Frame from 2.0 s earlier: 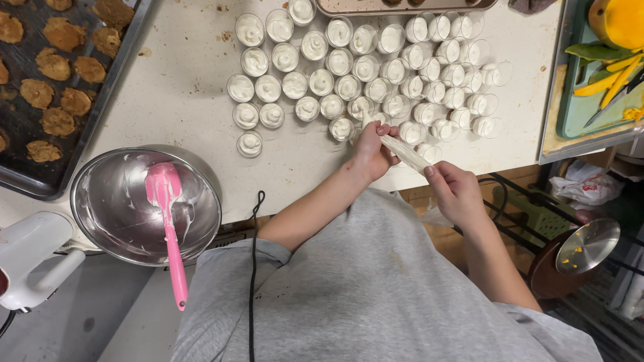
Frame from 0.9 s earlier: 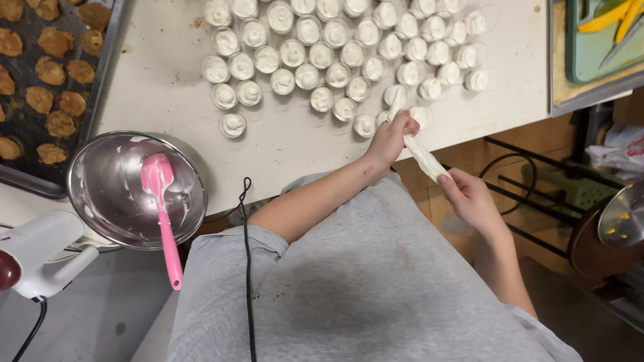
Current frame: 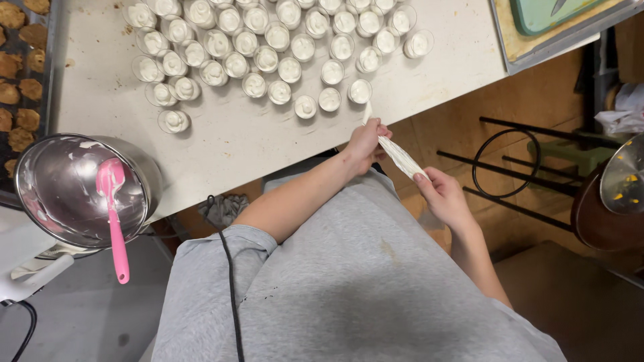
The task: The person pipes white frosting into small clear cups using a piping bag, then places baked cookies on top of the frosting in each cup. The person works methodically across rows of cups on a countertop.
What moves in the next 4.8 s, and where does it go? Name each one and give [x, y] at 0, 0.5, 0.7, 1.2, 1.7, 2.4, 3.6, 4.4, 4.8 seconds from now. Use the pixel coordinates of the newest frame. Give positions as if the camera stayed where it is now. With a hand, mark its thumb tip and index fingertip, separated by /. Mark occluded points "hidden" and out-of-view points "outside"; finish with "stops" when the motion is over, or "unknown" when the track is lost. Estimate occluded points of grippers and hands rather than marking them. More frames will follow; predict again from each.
piping bag of white frosting: [399, 157] [374, 132] [375, 128] [385, 129] [391, 120] [390, 96] [377, 89] [354, 62] [342, 53]
left hand: [380, 121]/[380, 133] [349, 99]/[349, 110] [350, 98]/[349, 108] [359, 103]/[359, 110] [367, 85]/[365, 97] [369, 65]/[366, 70] [352, 45]/[353, 60] [328, 25]/[328, 38] [318, 28]/[313, 38]
right hand: [416, 176]/[415, 184] [393, 149]/[392, 159] [395, 143]/[394, 153] [407, 142]/[407, 152] [412, 140]/[413, 152] [407, 113]/[406, 125] [395, 112]/[396, 123] [372, 82]/[376, 97] [362, 63]/[365, 80]

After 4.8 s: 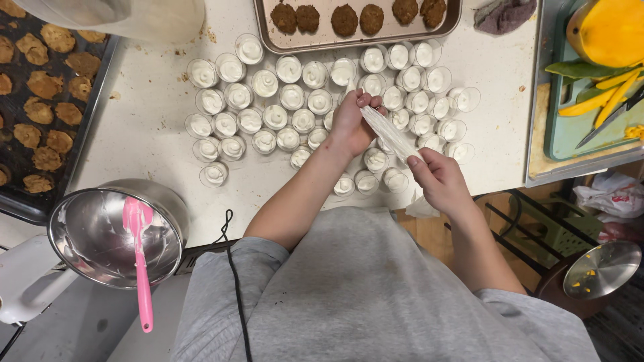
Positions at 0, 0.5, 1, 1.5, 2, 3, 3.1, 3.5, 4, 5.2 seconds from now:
piping bag of white frosting: [388, 134] [390, 127] [393, 124] [396, 128] [392, 130] [390, 125] [394, 123] [434, 102] [302, 153] hidden
left hand: [364, 92]/[359, 105] [361, 87]/[359, 98] [364, 82]/[361, 93] [375, 82]/[388, 87] [358, 86]/[374, 88] [357, 75]/[368, 76] [360, 72]/[375, 71] [361, 139]/[386, 137] [159, 235]/[182, 218] [194, 222]/[184, 205]
right hand: [411, 159]/[408, 171] [416, 151]/[416, 165] [420, 153]/[421, 168] [415, 161]/[420, 176] [415, 163]/[419, 176] [416, 161]/[418, 172] [417, 160]/[423, 174] [445, 164]/[439, 168] [329, 212]/[330, 204] [337, 146]/[343, 127]

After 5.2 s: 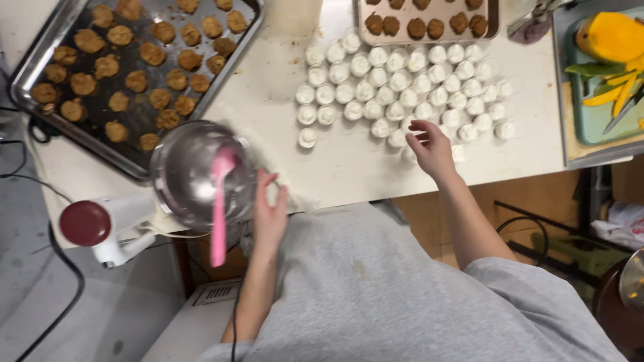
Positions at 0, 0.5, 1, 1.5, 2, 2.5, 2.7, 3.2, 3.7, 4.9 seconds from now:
piping bag of white frosting: hidden hidden hidden [302, 141] [242, 160] [246, 86] [208, 14] outside hidden hidden
steel mixing bowl with pink spatula: [203, 175] [203, 175] [221, 167] [220, 171] [227, 162] [196, 101] [151, 9] outside outside hidden
brown baked cookie: [391, 25] [391, 25] [391, 25] [391, 25] [391, 25] [391, 25] [391, 25] [391, 25] [391, 25] [376, 53]
left hand: [285, 188]/[276, 174] [285, 189]/[278, 186] [259, 215]/[255, 209] [206, 213]/[199, 205] [212, 194]/[227, 185] [176, 147]/[206, 138] [135, 55]/[167, 46] outside [185, 43]/[193, 40] [269, 161]/[264, 156]
right hand: [408, 136]/[412, 123] [391, 92]/[388, 85] [288, 183]/[279, 166] [306, 157]/[308, 148] [283, 162]/[276, 164] [401, 51]/[403, 49] [432, 105]/[433, 101] [442, 119]/[442, 115] [380, 134]/[380, 131] [377, 70]/[377, 50]

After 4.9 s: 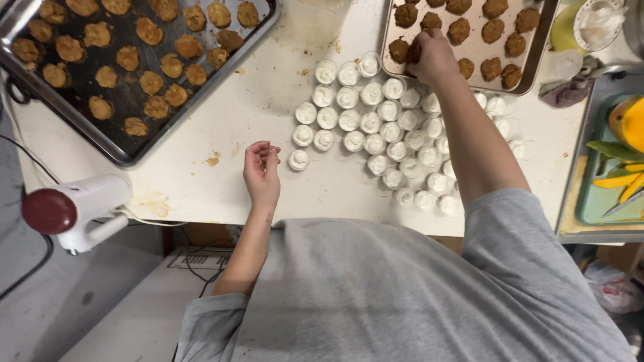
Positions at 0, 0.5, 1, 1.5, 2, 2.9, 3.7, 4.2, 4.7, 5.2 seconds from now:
brown baked cookie: [416, 52] [337, 136] [299, 157] stops
brown baked cookie: [399, 50] [399, 50] [399, 50] [399, 50] [400, 53] [400, 55] [307, 128] stops
brown baked cookie: [438, 56] [438, 56] [438, 56] [438, 56] [438, 56] [438, 56] [438, 56] [438, 56] [438, 56] [445, 67]
left hand: [272, 152]/[269, 145] [269, 150]/[267, 143] [266, 154]/[265, 146] [277, 154]/[278, 148] [281, 157]/[282, 151] [269, 145]/[269, 140] [267, 145]/[268, 138] [266, 146]/[267, 140] [265, 148]/[266, 142] [269, 142]/[269, 137]
right hand: [412, 69]/[418, 46] [337, 148]/[340, 128] [309, 168]/[308, 148] [315, 178]/[311, 155] [311, 182]/[308, 157] [399, 69]/[411, 53] [319, 143]/[315, 121] [320, 156]/[320, 136] [315, 161]/[315, 141] [438, 78]/[459, 59]

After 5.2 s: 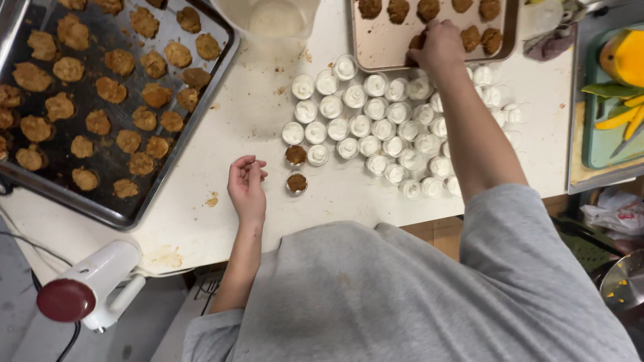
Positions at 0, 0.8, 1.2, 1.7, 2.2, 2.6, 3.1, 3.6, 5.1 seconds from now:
brown baked cookie: [419, 44] [290, 133] [292, 128] stops
brown baked cookie: [436, 44] [436, 44] [436, 44] [436, 44] [436, 44] [436, 44] [436, 44] [431, 46] [312, 127]
right hand: [412, 53]/[431, 29] [297, 146]/[291, 114] [299, 140]/[293, 111] [303, 155]/[294, 129] [296, 153]/[293, 128] [300, 154]/[297, 133] [337, 120]/[337, 102] [423, 59]/[438, 39] [325, 151]/[318, 129]

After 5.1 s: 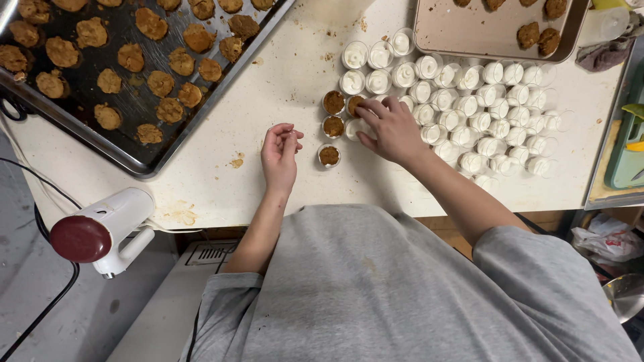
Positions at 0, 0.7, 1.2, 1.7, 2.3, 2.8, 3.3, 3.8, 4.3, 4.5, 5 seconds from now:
brown baked cookie: [548, 41] [548, 41] [548, 41] [541, 49] [536, 45] [543, 43] [528, 57] [530, 59] [534, 49] [534, 46] [545, 15]
right hand: [361, 133]/[359, 109] [350, 137]/[351, 109] [386, 118]/[392, 97] [530, 65]/[543, 38] [531, 52]/[528, 39] [531, 58]/[541, 36] [525, 58]/[526, 49] [534, 56]/[536, 45] [524, 65]/[537, 34] [514, 64]/[534, 35] [512, 55]/[520, 31]

